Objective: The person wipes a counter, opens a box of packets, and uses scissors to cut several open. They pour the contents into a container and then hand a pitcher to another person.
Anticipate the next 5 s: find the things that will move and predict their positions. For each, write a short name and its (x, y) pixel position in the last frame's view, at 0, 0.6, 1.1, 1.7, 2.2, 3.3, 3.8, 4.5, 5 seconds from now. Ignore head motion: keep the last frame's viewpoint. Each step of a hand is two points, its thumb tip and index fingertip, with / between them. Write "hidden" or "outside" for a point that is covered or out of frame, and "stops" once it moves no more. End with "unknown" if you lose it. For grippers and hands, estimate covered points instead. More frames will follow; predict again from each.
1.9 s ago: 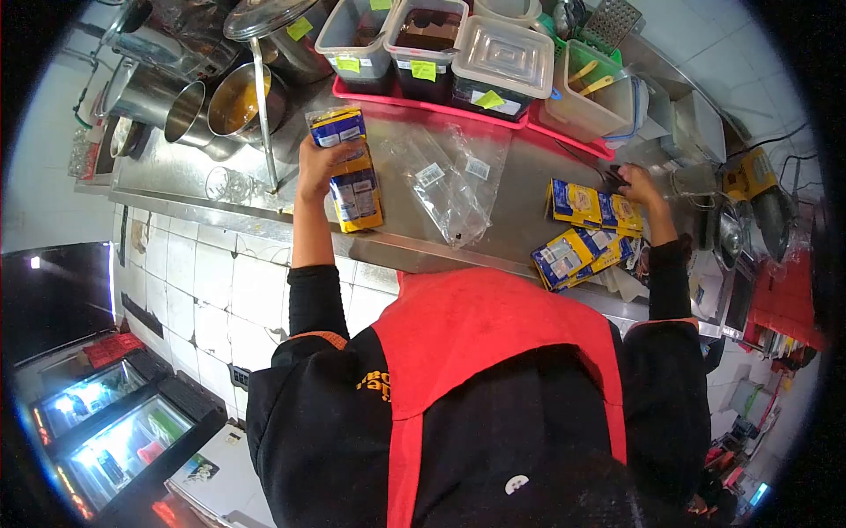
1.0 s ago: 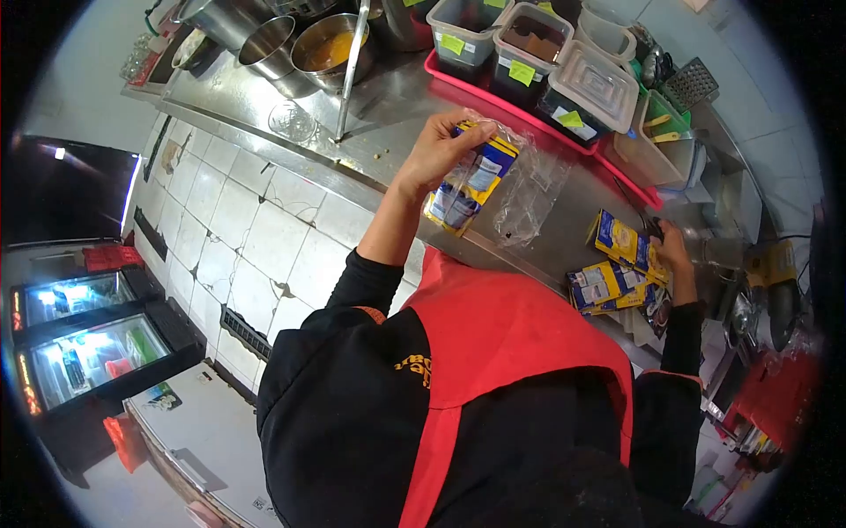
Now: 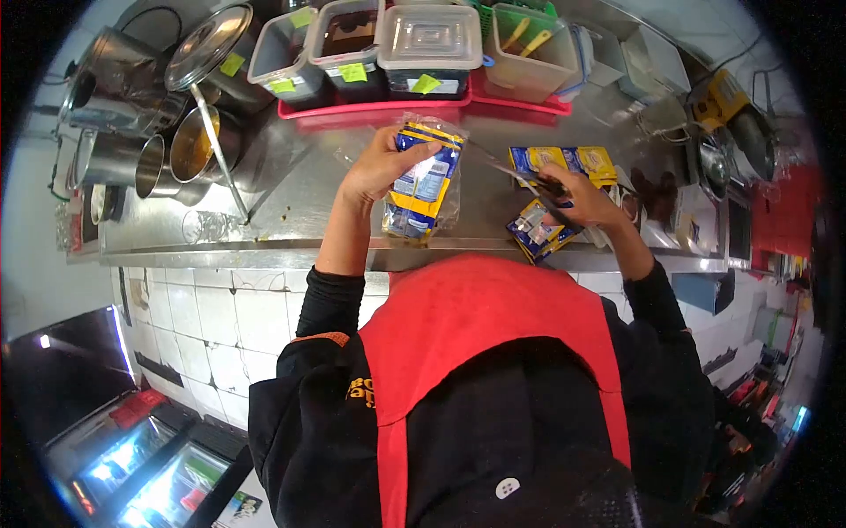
yellow and blue sachet pack: (423, 181) (446, 182) (457, 186) (501, 145) (548, 183) (549, 190) stops
black-handled scissors: (531, 183) (542, 190) (548, 181) (548, 123) (556, 126) stops
clear plastic wrappers: (447, 198) (447, 198) (447, 198) (447, 198) (447, 198) (370, 212) (268, 274) (254, 333) (249, 358)
left hand: (436, 147)/(441, 142) (475, 157)/(476, 155) (492, 167)/(491, 167) (448, 76)/(468, 76) (468, 152)/(452, 147) (355, 167)/(348, 154) (230, 249)/(240, 249) (222, 326)/(220, 324) (216, 355)/(223, 354)
right hand: (541, 225)/(539, 172) (547, 222)/(543, 188) (567, 213)/(571, 194) (563, 134)/(562, 124) (630, 181)/(623, 169) (359, 191)/(363, 181) (180, 193)/(180, 192) (208, 146)/(218, 140) (204, 142)/(201, 142)

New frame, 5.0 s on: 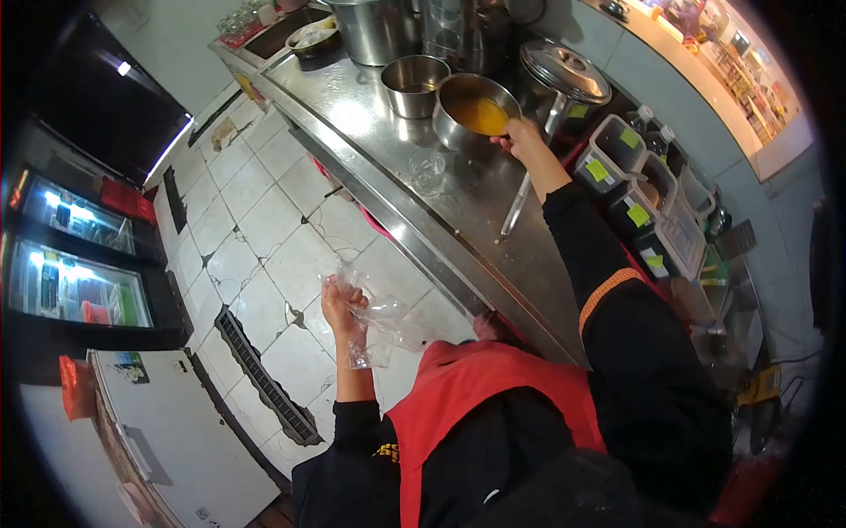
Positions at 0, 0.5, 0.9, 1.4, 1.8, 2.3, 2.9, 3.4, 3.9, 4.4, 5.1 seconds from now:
clear plastic wrappers: (368, 314) (403, 285) (490, 251) (542, 287) (537, 287) (547, 291) (512, 279) (532, 276) (563, 282) (573, 287) (548, 289)
steel pot of orange liquid: (476, 112) (553, 152) (708, 330) (713, 366) (705, 343) (697, 347) stops
translucent rectangular plastic lid: (750, 339) (750, 339) (750, 339) (750, 339) (750, 339) (750, 339) (750, 339) (750, 339) (738, 343) (722, 347) (720, 351)
left hand: (331, 278)/(339, 283) (352, 226)/(381, 231) (492, 203)/(486, 188) (552, 222)/(550, 214) (546, 228)/(546, 216) (553, 225)/(547, 218) (511, 224)/(515, 232) (553, 227)/(548, 232) (596, 227)/(587, 241) (600, 229)/(593, 247) (565, 222)/(562, 231)
right hand: (504, 126)/(497, 121) (614, 193)/(602, 166) (728, 363)/(732, 334) (721, 390)/(728, 376) (714, 369)/(718, 358) (724, 324)/(736, 323) (720, 301)/(729, 295) (741, 343)/(745, 341) (770, 374)/(771, 376) (706, 375)/(713, 366) (704, 366)/(710, 359)

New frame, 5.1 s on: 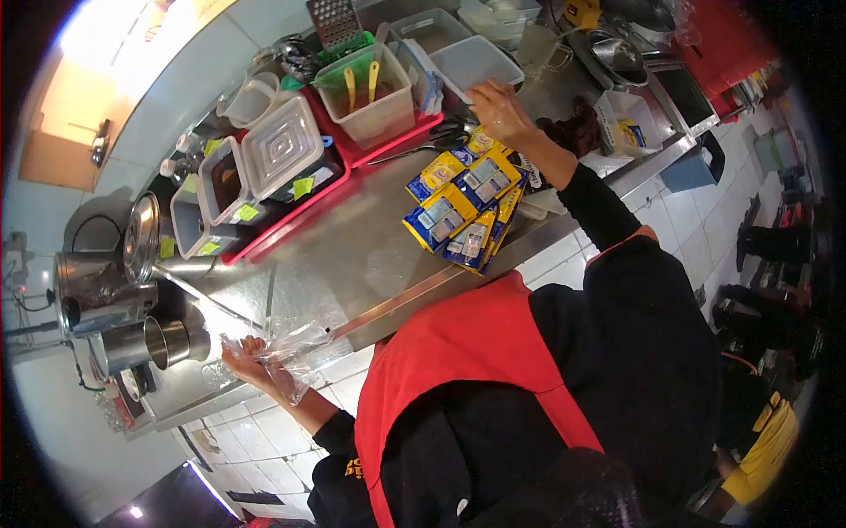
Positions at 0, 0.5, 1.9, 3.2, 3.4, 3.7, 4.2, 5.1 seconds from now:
clear plastic wrappers: (286, 352) (293, 365) (439, 416) (525, 378) (606, 335) (708, 279) (739, 208) (732, 161)
left hand: (221, 347)/(232, 343) (246, 376)/(249, 356) (450, 411)/(452, 412) (496, 350)/(504, 337) (576, 325)/(581, 304) (686, 276)/(687, 260) (727, 202)/(724, 193) (686, 185)/(675, 185)
right hand: (478, 108)/(470, 97) (339, 395)/(306, 376) (388, 353)/(393, 356) (521, 389)/(505, 369) (594, 332)/(593, 318) (698, 284)/(700, 269) (735, 212)/(734, 194) (735, 160)/(729, 161)

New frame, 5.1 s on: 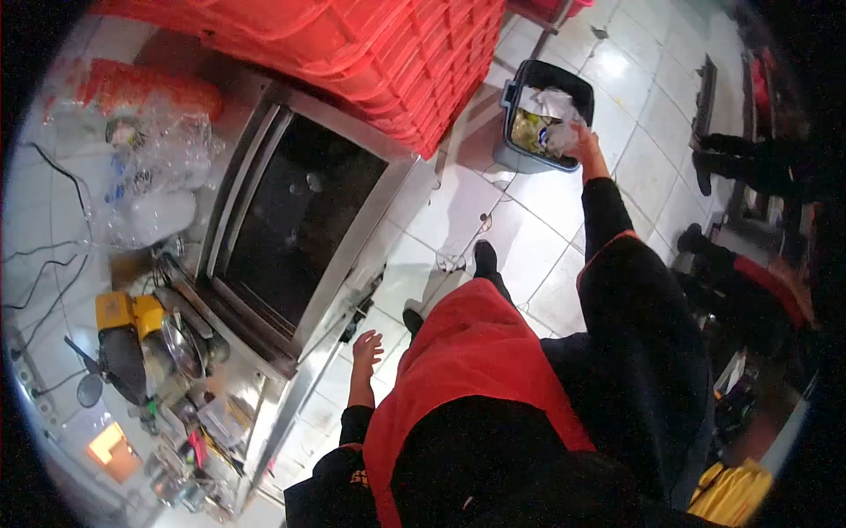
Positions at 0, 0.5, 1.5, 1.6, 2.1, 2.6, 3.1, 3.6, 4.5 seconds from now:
clear plastic wrappers: (562, 136) (527, 131) hidden hidden hidden hidden hidden hidden hidden
left hand: (380, 336)/(375, 331) (400, 381)/(390, 374) (337, 483)/(336, 480) (334, 492)/(334, 490) outside outside outside outside outside
right hand: (576, 121)/(570, 121) (526, 182)/(524, 190) (236, 511)/(238, 507) (233, 516)/(235, 513) outside outside outside (230, 508)/(217, 499) (227, 504)/(218, 500)

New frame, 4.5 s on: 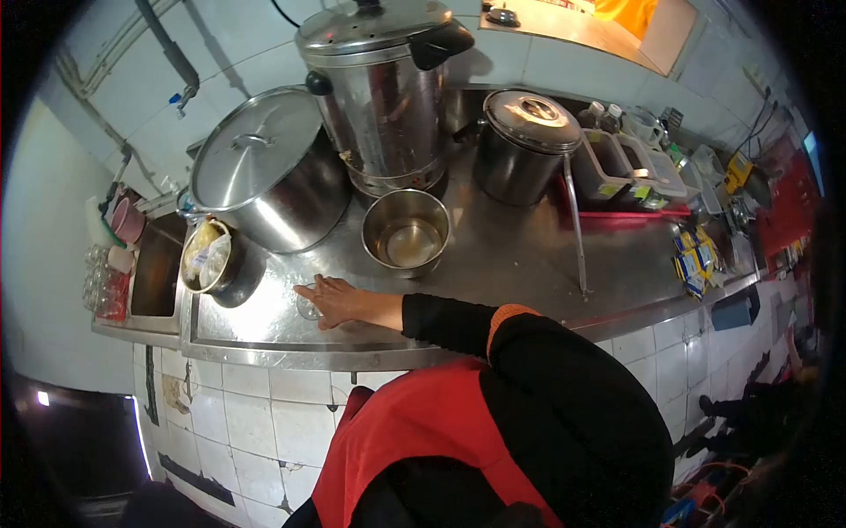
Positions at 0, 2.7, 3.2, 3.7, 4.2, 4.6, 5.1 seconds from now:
brown cardboard box: hidden hidden hidden hidden (718, 324) (682, 304) (700, 289)

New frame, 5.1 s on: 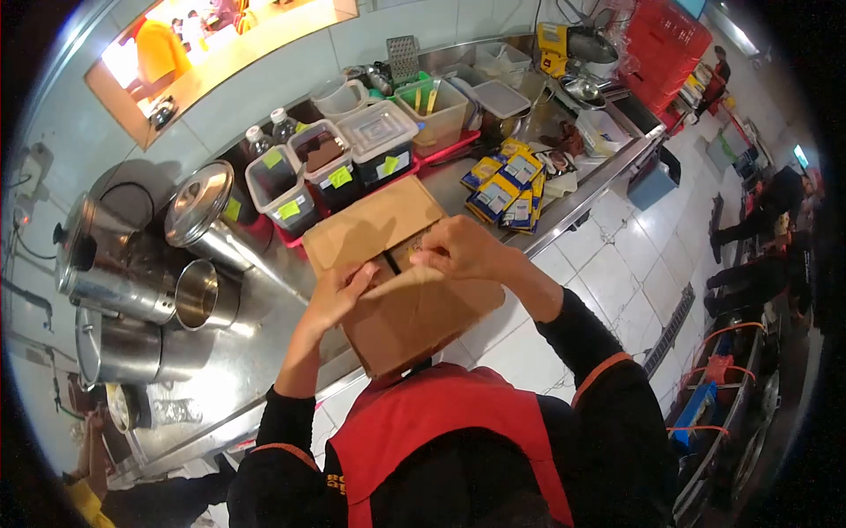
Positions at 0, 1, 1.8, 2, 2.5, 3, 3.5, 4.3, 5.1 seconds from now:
brown cardboard box: (400, 275) (407, 308) (385, 316) (388, 313) (414, 321) (436, 296) (436, 296) (398, 308) (397, 299)
strip of black sachets: hidden (382, 302) (369, 252) (428, 184) (482, 170) (502, 183) (508, 161) (497, 203) (497, 203)
left hand: (367, 267)/(369, 273) (379, 349)/(328, 332) (370, 350)/(323, 331) (371, 347)/(324, 331) (390, 311)/(351, 272) (444, 254)/(419, 208) (533, 145)/(487, 94) (333, 355)/(333, 335) (354, 355)/(343, 339)
right hand: (419, 263)/(436, 255) (473, 357)/(471, 347) (374, 227)/(352, 220) (508, 89)/(458, 49) (600, 83)/(596, 61) (579, 113)/(575, 109) (535, 186)/(531, 167) (472, 274)/(478, 220) (454, 240)/(469, 229)

